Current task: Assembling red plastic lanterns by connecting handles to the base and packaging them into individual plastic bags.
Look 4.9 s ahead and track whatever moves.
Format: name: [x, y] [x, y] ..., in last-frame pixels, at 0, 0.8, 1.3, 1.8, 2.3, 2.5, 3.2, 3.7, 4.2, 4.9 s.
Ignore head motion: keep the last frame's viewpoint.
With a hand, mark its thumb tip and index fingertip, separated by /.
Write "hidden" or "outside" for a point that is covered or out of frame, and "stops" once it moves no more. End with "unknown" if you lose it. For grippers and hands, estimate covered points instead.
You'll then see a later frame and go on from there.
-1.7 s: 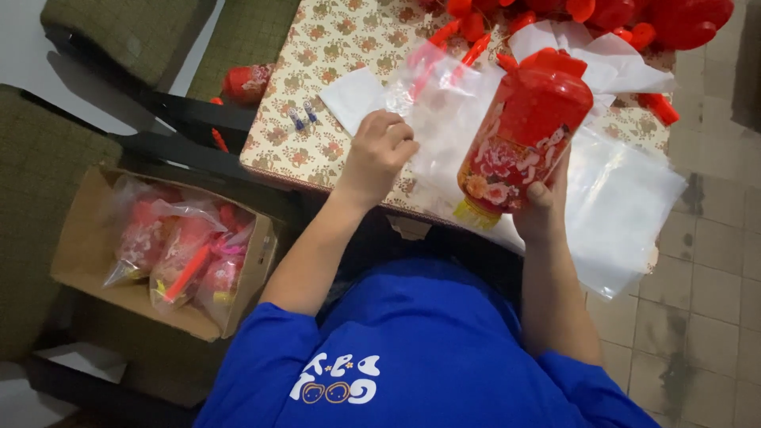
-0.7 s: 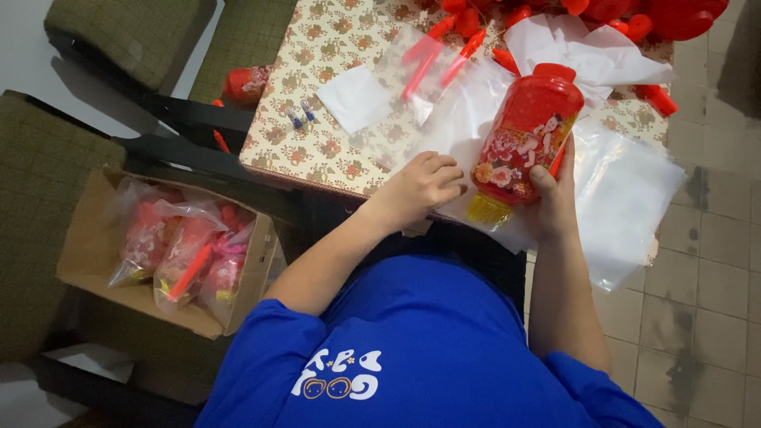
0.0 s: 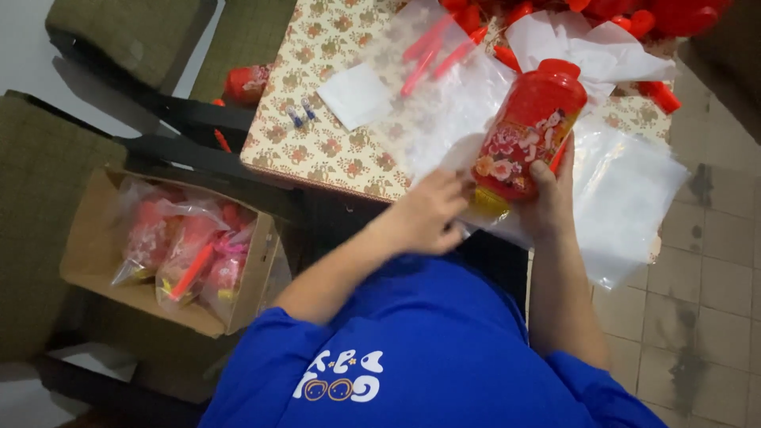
red plastic lantern with handle: [530, 134] [546, 132] [541, 132] [542, 131] [579, 130] [588, 133] [542, 134] [534, 119] [530, 126] [527, 126]
clear plastic bag: [438, 119] [446, 118] [445, 116] [444, 117] [451, 118] [450, 118] [456, 108] [456, 109] [454, 113] [460, 108]
left hand: [461, 229]/[464, 212] [453, 217]/[449, 217] [462, 226]/[460, 219] [464, 213]/[464, 219] [461, 193]/[454, 197] [459, 175]/[451, 181] [471, 143]/[466, 154] [471, 132]/[473, 140] [470, 137]/[471, 150] [475, 133]/[480, 146]
right hand: [533, 155]/[571, 119] [553, 158]/[575, 108] [542, 158]/[575, 116] [543, 160]/[576, 118] [568, 172]/[579, 130] [570, 184]/[582, 142] [482, 182]/[542, 136] [551, 169]/[557, 126] [575, 166]/[545, 122] [561, 151]/[555, 132]

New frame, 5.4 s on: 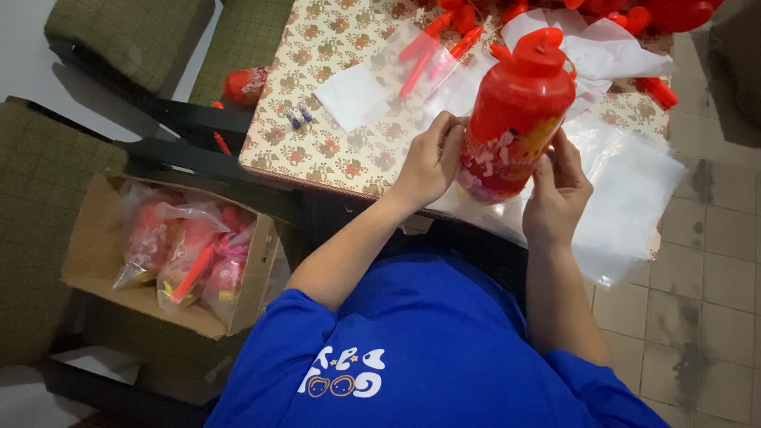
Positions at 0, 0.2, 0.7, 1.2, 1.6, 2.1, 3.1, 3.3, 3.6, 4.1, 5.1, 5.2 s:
red plastic lantern with handle: [517, 119] [517, 127] [517, 143] [499, 146] [487, 165] [448, 323] [339, 282] [335, 308] [350, 263] [428, 218] [419, 203] [416, 203]
clear plastic bag: [452, 107] [454, 107] [470, 119] [472, 119] [472, 135] [457, 298] [354, 284] [348, 287] [348, 227] [435, 174] [421, 172] [420, 170]
left hand: [460, 127]/[468, 137] [459, 123]/[467, 133] [454, 109]/[468, 114] [440, 104]/[454, 97] [426, 140]/[437, 141] [383, 281]/[402, 269] [307, 232]/[335, 232] [314, 205]/[334, 219] [276, 127]/[285, 148] [387, 182]/[385, 176] [377, 151]/[383, 153] [379, 152]/[378, 145]
right hand: [540, 153]/[557, 125] [526, 154]/[552, 135] [547, 150]/[556, 145] [560, 161]/[569, 167] [558, 171]/[567, 178] [525, 292]/[537, 298] [464, 215]/[492, 136] [413, 273]/[380, 226] [417, 218]/[411, 222] [517, 156]/[509, 164] [476, 162]/[483, 134] [481, 157]/[480, 139]

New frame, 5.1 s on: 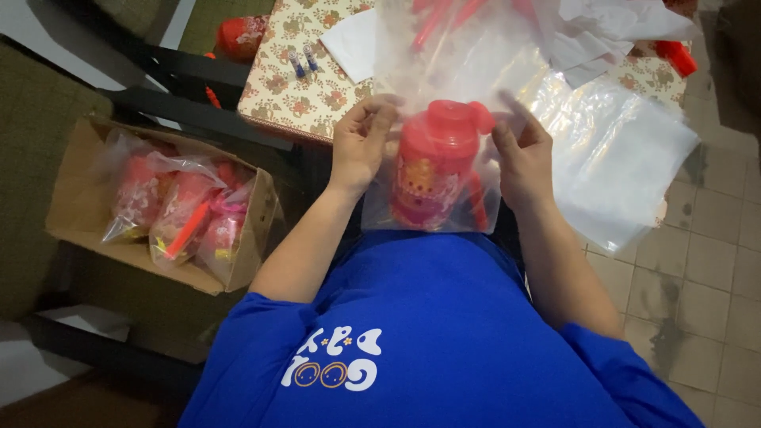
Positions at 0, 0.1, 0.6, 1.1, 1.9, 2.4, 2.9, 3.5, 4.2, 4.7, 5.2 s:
red plastic lantern with handle: [433, 164] [429, 165] [433, 164] [428, 179] [431, 179] [430, 183] [424, 181] [414, 182] [429, 191] [311, 165] [32, 172]
clear plastic bag: [438, 131] [437, 129] [442, 129] [439, 134] [434, 146] [431, 167] [427, 171] [422, 177] [435, 187] [301, 160] [29, 171]
left hand: [393, 104]/[399, 108] [396, 106]/[394, 100] [383, 96]/[384, 121] [379, 124]/[371, 122] [393, 112]/[386, 104] [392, 123]/[401, 138] [382, 122]/[388, 131] [366, 100]/[387, 122] [409, 248]/[403, 161] [287, 234]/[239, 129] [49, 200]/[59, 210]
right hand: [496, 123]/[503, 94] [501, 117]/[499, 99] [517, 105]/[501, 119] [510, 136]/[512, 166] [498, 126]/[500, 149] [505, 136]/[499, 148] [516, 179]/[545, 94] [437, 197]/[438, 148] [466, 175]/[444, 195] [368, 144]/[369, 177] [131, 166]/[118, 170]

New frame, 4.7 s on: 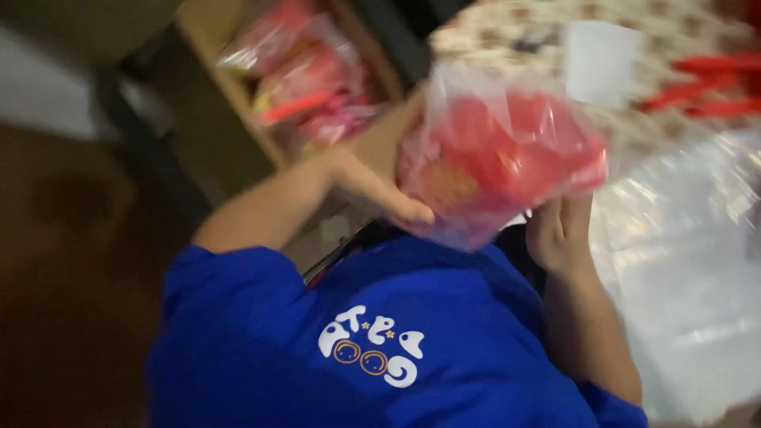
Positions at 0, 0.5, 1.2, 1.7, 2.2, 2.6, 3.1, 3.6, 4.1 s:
red plastic lantern with handle: [493, 160] outside outside [220, 15] [257, 46] [267, 48] [254, 58] [275, 42] [275, 42]
clear plastic bag: [493, 152] outside [221, 14] [251, 30] [276, 56] [284, 57] [268, 70] [276, 40] [276, 40]
left hand: [419, 207]/[437, 76] [200, 31]/[201, 44] [210, 37]/[189, 44] [229, 68]/[207, 29] [264, 106]/[237, 38] [266, 89]/[256, 48] [265, 63]/[256, 47] [278, 21]/[293, 32] [339, 125]/[344, 102]
right hand: [544, 165]/[515, 193] [292, 41]/[276, 37] [235, 49]/[229, 31] [262, 94]/[256, 73] [297, 101]/[282, 85] [311, 80]/[307, 83] [311, 48]/[295, 44] [351, 59]/[335, 42] [360, 155]/[375, 136]

